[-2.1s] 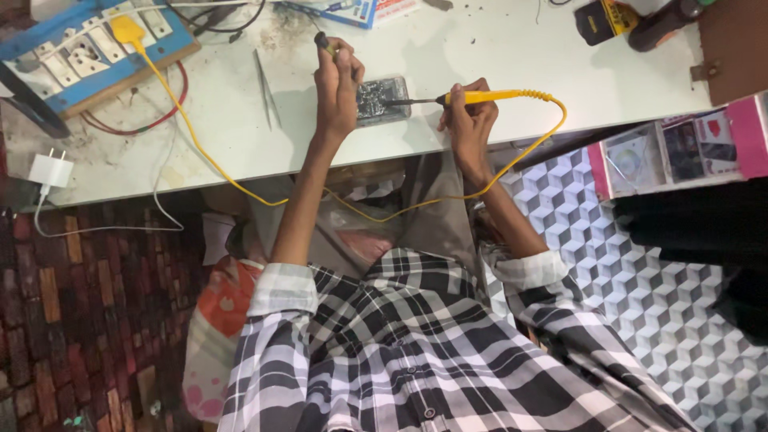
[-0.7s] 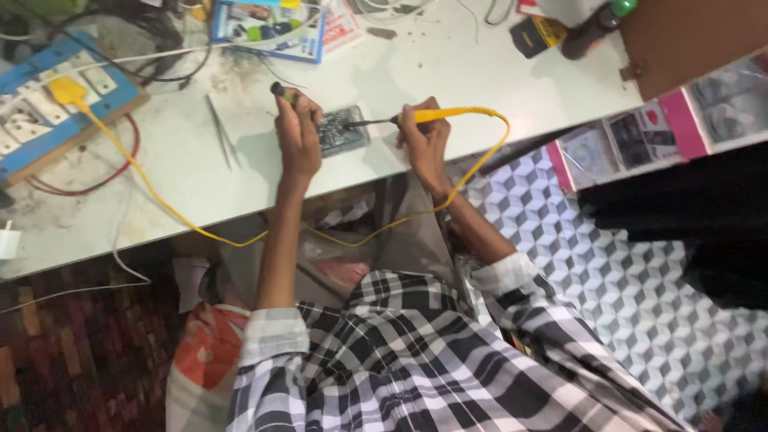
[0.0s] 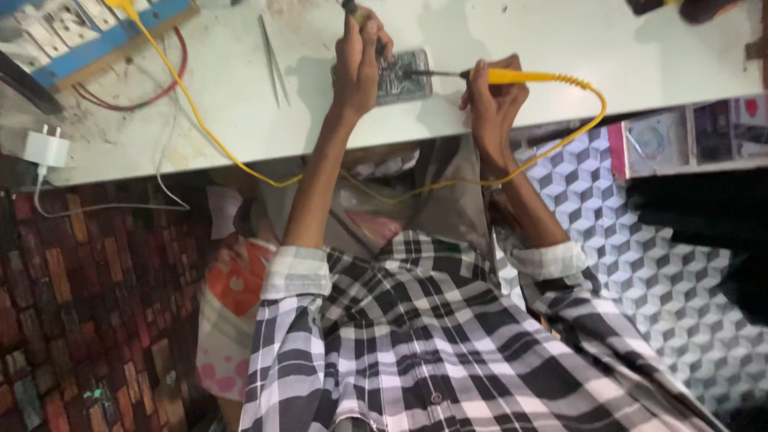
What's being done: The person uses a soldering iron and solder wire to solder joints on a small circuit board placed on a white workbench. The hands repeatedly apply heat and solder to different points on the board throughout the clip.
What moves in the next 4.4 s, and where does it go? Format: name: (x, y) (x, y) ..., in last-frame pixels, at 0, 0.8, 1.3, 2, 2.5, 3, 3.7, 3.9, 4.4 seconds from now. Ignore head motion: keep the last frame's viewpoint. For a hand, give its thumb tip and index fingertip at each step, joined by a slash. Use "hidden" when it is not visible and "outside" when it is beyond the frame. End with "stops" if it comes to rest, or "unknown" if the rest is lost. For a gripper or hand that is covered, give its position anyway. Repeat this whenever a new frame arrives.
yellow soldering iron: (494, 76) (497, 71) (495, 73) (479, 78) (489, 79) (502, 70) (491, 70) stops
green and black screwdriver: (358, 16) (371, 29) (367, 27) (344, 16) (351, 20) (351, 26) (353, 33) (360, 41) (355, 28)
left hand: (370, 24)/(379, 27) (382, 30)/(384, 31) (375, 32)/(381, 28) (365, 16)/(364, 17) (372, 23)/(370, 18) (369, 31)/(369, 28) (372, 35)/(367, 29) (372, 37)/(366, 34) (375, 33)/(371, 25)
right hand: (480, 61)/(484, 75) (486, 57)/(481, 74) (483, 58)/(482, 76) (467, 59)/(468, 74) (473, 64)/(477, 74) (490, 56)/(486, 74) (481, 55)/(478, 73) stops

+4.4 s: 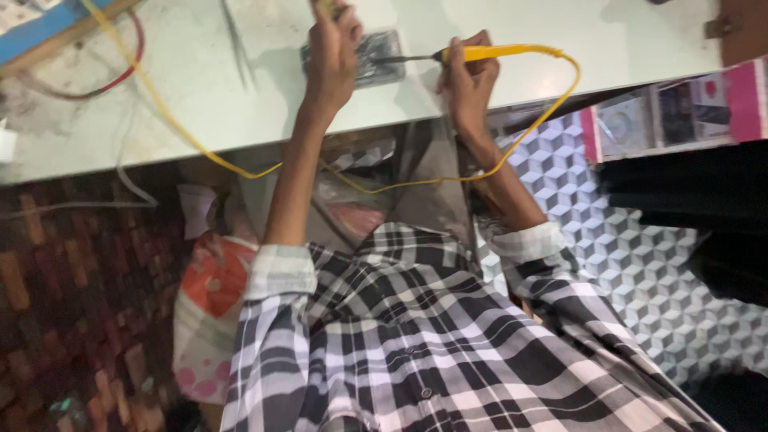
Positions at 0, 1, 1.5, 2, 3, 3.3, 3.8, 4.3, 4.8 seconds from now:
yellow soldering iron: (468, 53) (473, 50) (474, 51) (475, 56) (478, 51) (475, 54) (475, 50) (478, 55) (482, 61)
green and black screwdriver: (329, 7) (337, 14) (330, 13) (326, 13) (329, 10) (330, 14) (327, 7) (332, 17) (339, 22)
left hand: (350, 12)/(345, 4) (352, 15)/(348, 17) (350, 14)/(345, 15) (347, 21)/(343, 19) (353, 19)/(348, 18) (354, 22)/(348, 22) (352, 20)/(348, 21) (355, 22)/(348, 23) (358, 31)/(353, 32)
right hand: (456, 42)/(458, 58) (462, 37)/(459, 56) (464, 35)/(461, 54) (464, 38)/(463, 60) (471, 37)/(463, 55) (466, 38)/(461, 58) (463, 42)/(461, 61) (471, 41)/(466, 56) (468, 52)/(467, 64)

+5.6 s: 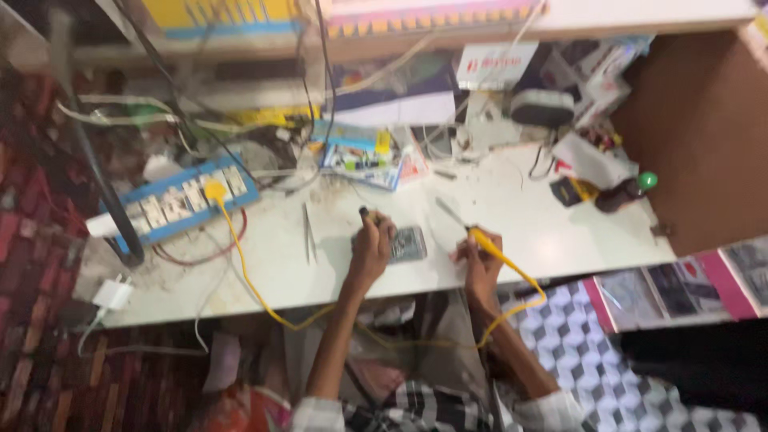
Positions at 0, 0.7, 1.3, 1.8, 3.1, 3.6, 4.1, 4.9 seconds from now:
yellow soldering iron: (485, 242) (488, 246) (477, 244) (472, 249) (468, 248) (469, 242) stops
right hand: (472, 237)/(476, 231) (477, 232)/(477, 235) (466, 235)/(461, 240) (458, 241)/(453, 244) (458, 237)/(454, 243) (456, 235)/(453, 241) stops

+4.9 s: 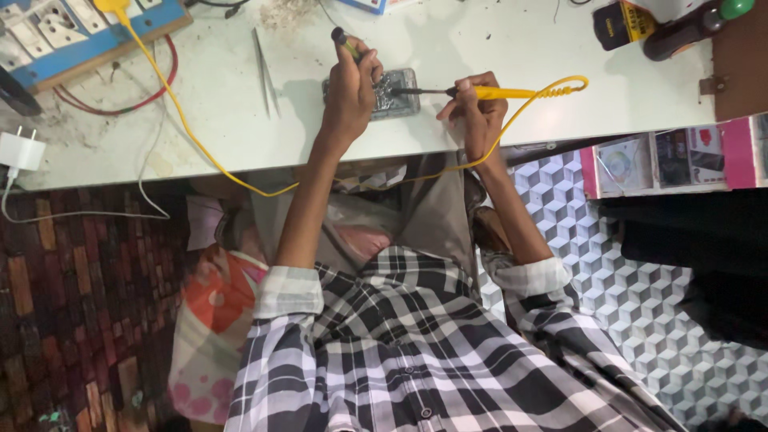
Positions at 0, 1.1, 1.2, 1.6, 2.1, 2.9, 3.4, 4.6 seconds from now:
right hand: (467, 83)/(461, 89) (464, 87)/(461, 99) (468, 84)/(464, 91) (479, 88)/(476, 84) (471, 88)/(467, 98) (464, 89)/(463, 100) (466, 86)/(465, 99) (470, 87)/(470, 101)

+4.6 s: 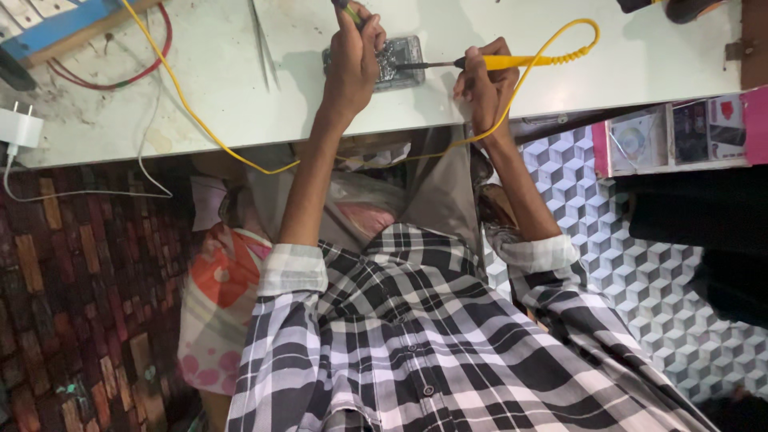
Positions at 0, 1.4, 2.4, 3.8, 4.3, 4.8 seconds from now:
yellow soldering iron: (490, 62) (482, 65) (484, 65) (487, 63) (495, 49) (507, 65)
green and black screwdriver: (352, 12) (349, 8) (359, 4) (357, 16) (358, 14) (363, 28)
left hand: (372, 19)/(367, 18) (371, 25)/(366, 19) (373, 24)/(372, 4) (374, 30)/(373, 25) (377, 31)/(375, 25) (378, 37)/(377, 36)
right hand: (474, 47)/(475, 63) (469, 52)/(468, 67) (467, 51)/(472, 64) (474, 43)/(476, 58) (477, 44)/(489, 30) (488, 50)/(497, 60)

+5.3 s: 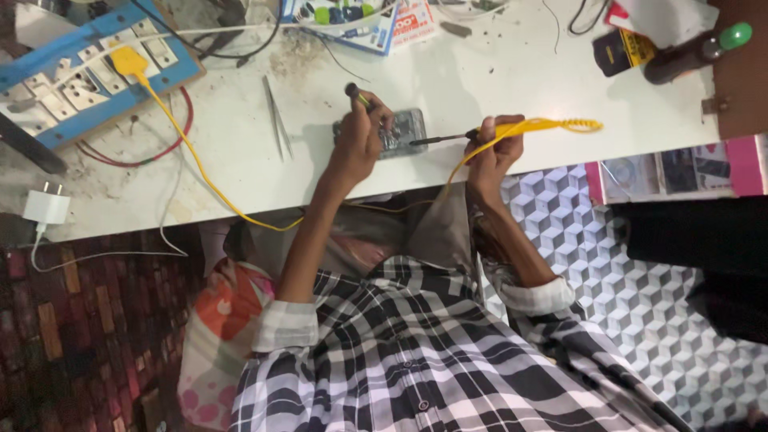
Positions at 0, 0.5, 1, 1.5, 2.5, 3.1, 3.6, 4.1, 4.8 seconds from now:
yellow soldering iron: (500, 130) (487, 138) (512, 153) (552, 160) (535, 130) (507, 130) (484, 134) (483, 135) (503, 128)
green and black screwdriver: (361, 98) (361, 95) (356, 87) (465, 149) (455, 248) (335, 106) (346, 87) (360, 88) (348, 85)
left hand: (379, 110)/(379, 106) (378, 106)/(377, 100) (372, 102)/(373, 95) (457, 167)/(477, 160) (455, 266)/(450, 252) (351, 118)/(362, 111) (358, 101)/(358, 90) (369, 100)/(369, 86) (362, 105)/(361, 91)
right hand: (491, 117)/(496, 121) (477, 126)/(478, 128) (494, 144)/(515, 140) (532, 130)/(558, 131) (521, 103)/(517, 120) (499, 113)/(486, 126) (464, 114)/(469, 133) (467, 114)/(471, 134) (495, 112)/(489, 127)

